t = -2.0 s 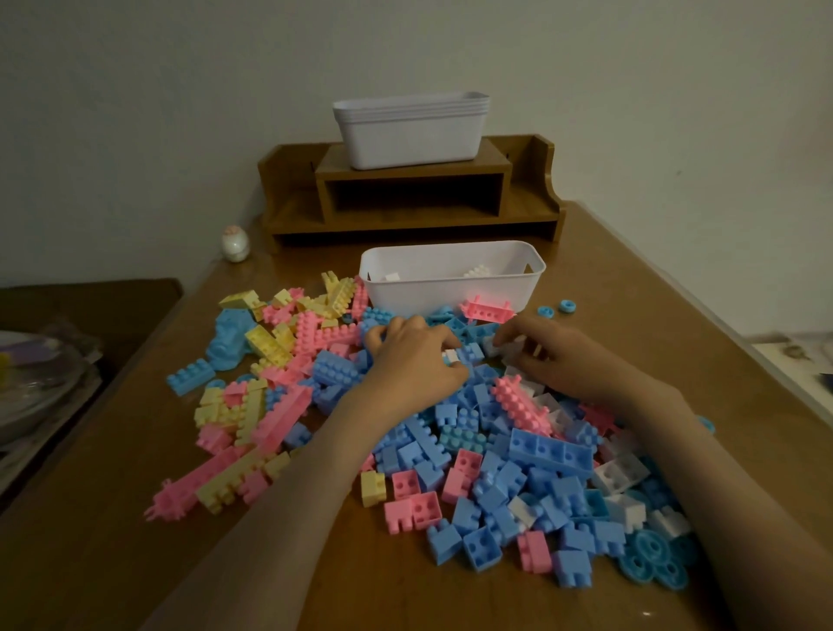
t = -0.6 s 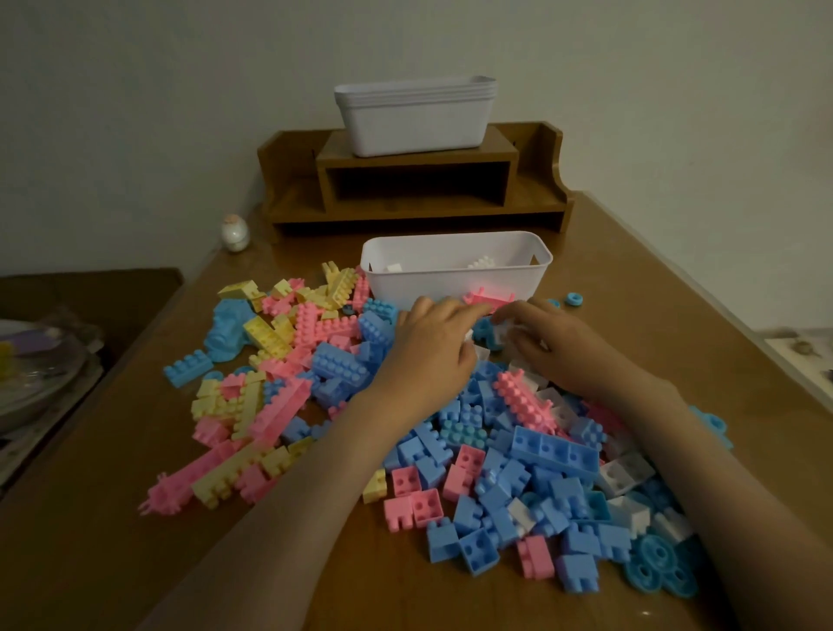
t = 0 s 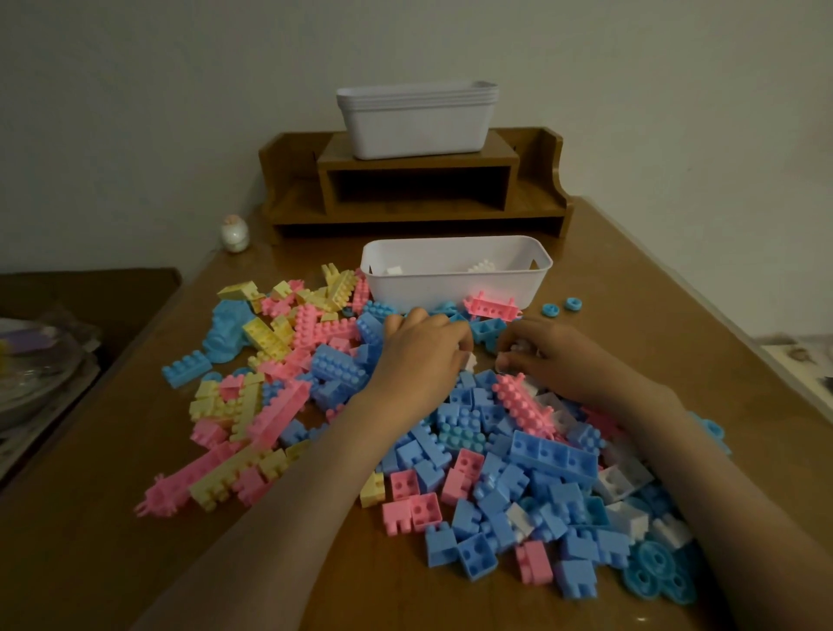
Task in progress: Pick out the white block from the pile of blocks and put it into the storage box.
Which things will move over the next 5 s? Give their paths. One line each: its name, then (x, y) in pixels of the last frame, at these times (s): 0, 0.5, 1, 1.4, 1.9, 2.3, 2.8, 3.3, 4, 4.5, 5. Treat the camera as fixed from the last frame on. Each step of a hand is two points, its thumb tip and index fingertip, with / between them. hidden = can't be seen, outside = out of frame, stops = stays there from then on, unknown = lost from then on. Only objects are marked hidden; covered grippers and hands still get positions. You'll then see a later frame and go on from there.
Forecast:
small white block: (469, 360) (471, 330) (430, 270) (427, 270) hidden hidden hidden hidden hidden hidden hidden
white block: (521, 349) (518, 352) (517, 267) hidden hidden hidden hidden hidden hidden hidden hidden
small white block: (518, 522) (518, 522) (518, 522) (518, 522) (518, 522) (518, 522) (518, 522) (518, 522) (458, 470) (437, 338) hidden
white block: hidden hidden hidden hidden hidden hidden (536, 351) (536, 351) (518, 359) (516, 345) (491, 255)
long pink studded block: (525, 405) (525, 405) (525, 405) (525, 405) (525, 405) (541, 402) (562, 399) (535, 383) (530, 397) stops
left hand: (468, 337)/(472, 338) (464, 310)/(469, 308) (417, 247)/(424, 251) (410, 252)/(421, 246) (506, 331)/(520, 321) (655, 565)/(622, 432) (514, 430)/(493, 369) (466, 396)/(460, 373) (482, 455)/(463, 454) (455, 311)/(434, 324) (427, 237)/(417, 248)
right hand: (495, 355)/(495, 351) (517, 353)/(497, 345) (497, 267)/(487, 264) (459, 254)/(457, 250) (514, 284)/(486, 260) (562, 371)/(547, 341) (579, 424)/(592, 374) (534, 388)/(555, 340) (541, 362)/(509, 346) (504, 350)/(491, 337) (495, 249)/(478, 240)

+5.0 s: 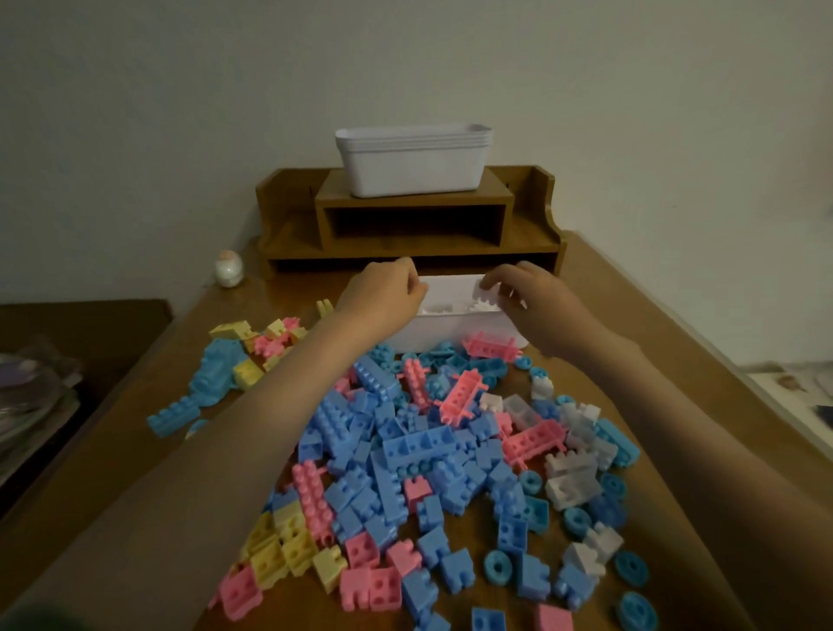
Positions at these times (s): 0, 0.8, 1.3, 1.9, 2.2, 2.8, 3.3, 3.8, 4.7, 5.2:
long white block: (521, 412) (521, 412) (514, 409) (522, 388) (519, 391) (438, 292) (440, 301) hidden hidden hidden
white block cluster: (571, 479) (571, 479) (571, 479) (571, 479) (571, 479) (571, 479) (571, 479) (555, 459) (555, 432) (541, 426)
white block: hidden hidden hidden hidden hidden hidden (606, 458) (595, 441) (573, 415) (563, 437)
left hand: (426, 278)/(416, 289) (499, 397)/(483, 400) (494, 375)/(495, 383) (500, 377)/(511, 361) (508, 393)/(515, 356) (434, 293)/(429, 265) (537, 411)/(594, 401) (534, 444)/(554, 421) (539, 424)/(561, 409) (534, 430)/(534, 396)
right hand: (495, 290)/(477, 281) (522, 388)/(511, 391) (501, 394)/(512, 394) (522, 357)/(511, 362) (508, 361)/(493, 370) (487, 301)/(483, 277) (582, 376)/(560, 375) (583, 426)/(577, 413) (557, 417)/(550, 403) (557, 414)/(548, 408)

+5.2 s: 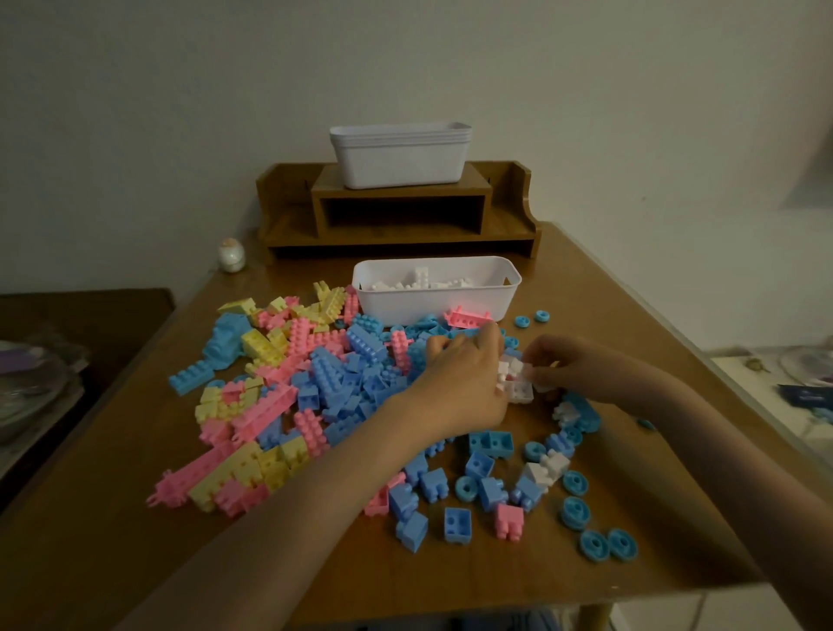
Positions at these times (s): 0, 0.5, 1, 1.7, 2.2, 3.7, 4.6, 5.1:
white block cluster: (508, 379) (495, 367) (421, 275) hidden hidden hidden hidden hidden
white block: (523, 383) (525, 362) (465, 280) hidden hidden hidden hidden hidden
small white block: hidden hidden (498, 375) (496, 367) (483, 280) hidden hidden hidden
small white block: (566, 414) (566, 414) (566, 414) (566, 414) (566, 414) (545, 406) (492, 330) (465, 290)
small white block: (554, 463) (554, 463) (554, 463) (554, 463) (554, 463) (503, 421) hidden hidden
small white block: (538, 475) (538, 475) (538, 475) (538, 475) (538, 475) (538, 475) (535, 443) (417, 289)
left hand: (501, 380)/(501, 352) (517, 363)/(496, 357) (419, 265)/(419, 259) (450, 384)/(434, 340) (429, 372)/(416, 327) (531, 419)/(516, 400) (539, 436)/(539, 418) (418, 283)/(416, 285)
right hand: (522, 369)/(515, 366) (523, 341)/(514, 346) (459, 291)/(458, 270) (491, 367)/(486, 363) (473, 275)/(484, 261) (538, 395)/(517, 393) (538, 401)/(531, 398) (463, 279)/(465, 285)

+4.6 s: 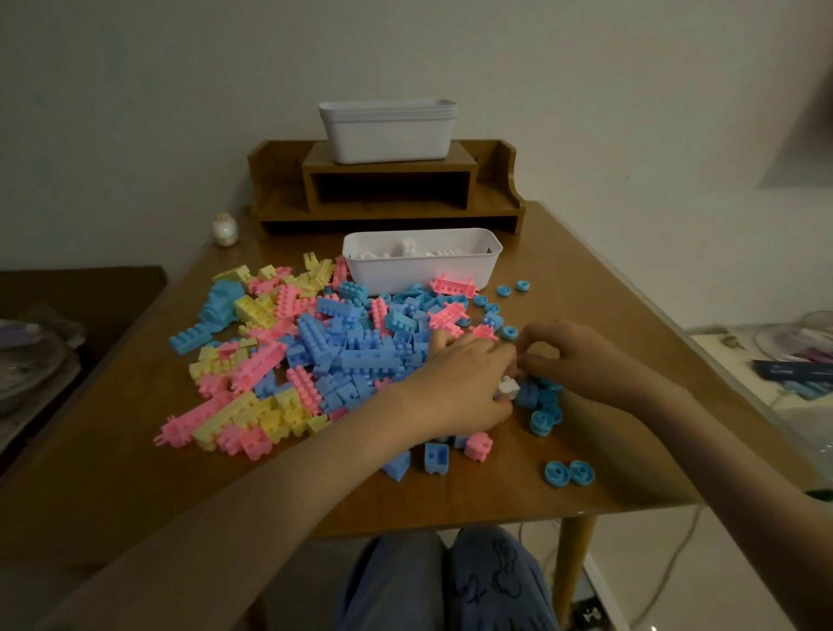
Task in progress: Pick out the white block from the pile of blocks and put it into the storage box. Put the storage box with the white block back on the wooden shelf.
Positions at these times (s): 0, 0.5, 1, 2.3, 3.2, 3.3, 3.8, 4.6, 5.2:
white plastic storage box: (422, 259) (422, 259) (422, 259) (575, 254) (589, 274) stops
white plastic storage box: (389, 125) (389, 125) (389, 125) (389, 125) (389, 125) (389, 125) (389, 119) (400, 112) (395, 66)
small white block: (472, 291) (447, 254) hidden hidden hidden hidden hidden hidden hidden
small white block: (508, 388) (402, 254) (407, 243) hidden hidden hidden hidden hidden hidden
left hand: (512, 383)/(513, 368) (404, 249)/(402, 251) (407, 244)/(401, 217) (517, 316)/(502, 314) (457, 208)/(444, 213) (435, 185)/(423, 178) (376, 128)/(375, 85) (372, 119)/(379, 119) (360, 90)/(368, 73)
right hand: (513, 355)/(506, 352) (446, 245)/(447, 251) (436, 264)/(443, 241) (587, 272)/(590, 265) (462, 210)/(466, 173) (437, 190)/(445, 145) (395, 135)/(391, 93) (413, 128)/(408, 125) (403, 83)/(404, 67)

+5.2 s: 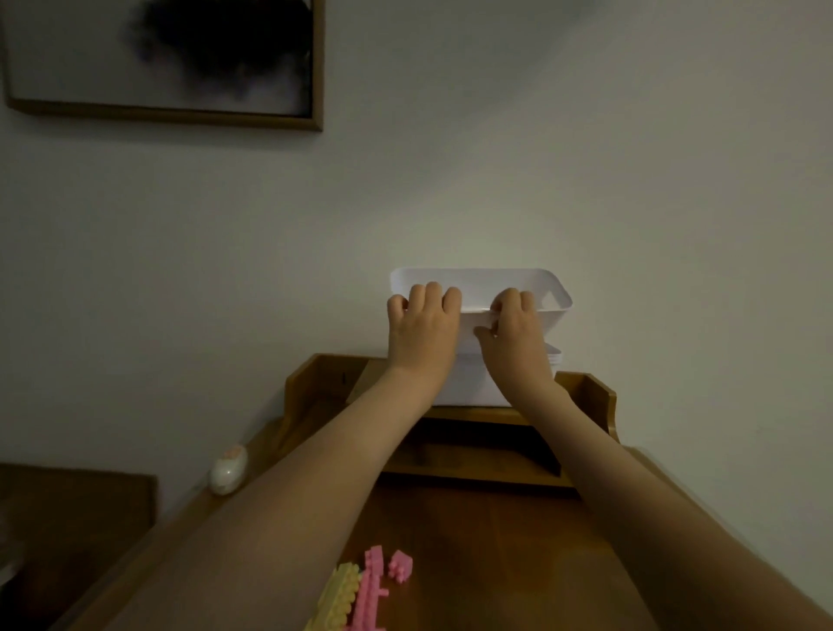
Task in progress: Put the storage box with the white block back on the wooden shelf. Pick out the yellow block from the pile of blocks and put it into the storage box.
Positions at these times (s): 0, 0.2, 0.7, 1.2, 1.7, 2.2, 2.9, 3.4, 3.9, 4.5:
white plastic storage box: (479, 308) (489, 319) (514, 472) (525, 616) outside stops
left hand: (434, 331)/(445, 315) (444, 362)/(448, 334) (450, 467)/(474, 433) outside outside unknown
right hand: (486, 325)/(490, 310) (487, 337)/(499, 326) (501, 485)/(531, 482) outside/(545, 612) outside outside outside outside outside outside

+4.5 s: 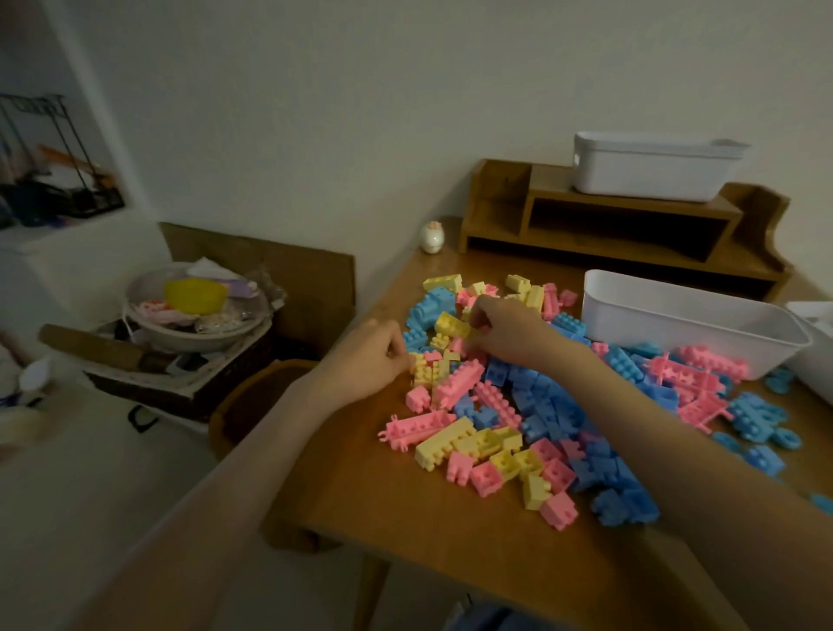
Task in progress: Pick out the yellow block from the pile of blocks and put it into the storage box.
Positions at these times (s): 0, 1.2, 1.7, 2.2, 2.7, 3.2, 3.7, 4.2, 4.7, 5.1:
small yellow block: (418, 364) (407, 359) (406, 353) (396, 324) (584, 273) (661, 294) hidden hidden hidden hidden
bunch of yellow blocks: (452, 328) (447, 357) (460, 359) (462, 352) (657, 275) (686, 318) hidden hidden hidden hidden
small yellow block: (535, 490) (535, 490) (535, 490) (535, 490) (535, 490) (535, 490) (535, 490) (535, 490) (535, 490) (548, 476)
left hand: (413, 356)/(403, 357) (412, 364)/(411, 361) (423, 357)/(417, 354) (413, 328)/(408, 333) (590, 279)/(570, 280) (662, 297)/(647, 293) (603, 301)/(629, 288) (496, 411)/(513, 391) (452, 412)/(428, 390) (448, 447)/(431, 429)
right hand: (465, 340)/(469, 324) (464, 371)/(432, 331) (457, 377)/(438, 341) (462, 376)/(445, 322) (649, 294)/(663, 274) (686, 313)/(698, 304) (683, 352)/(674, 335) (531, 507)/(516, 460) (565, 470)/(534, 423) (539, 472)/(514, 431)

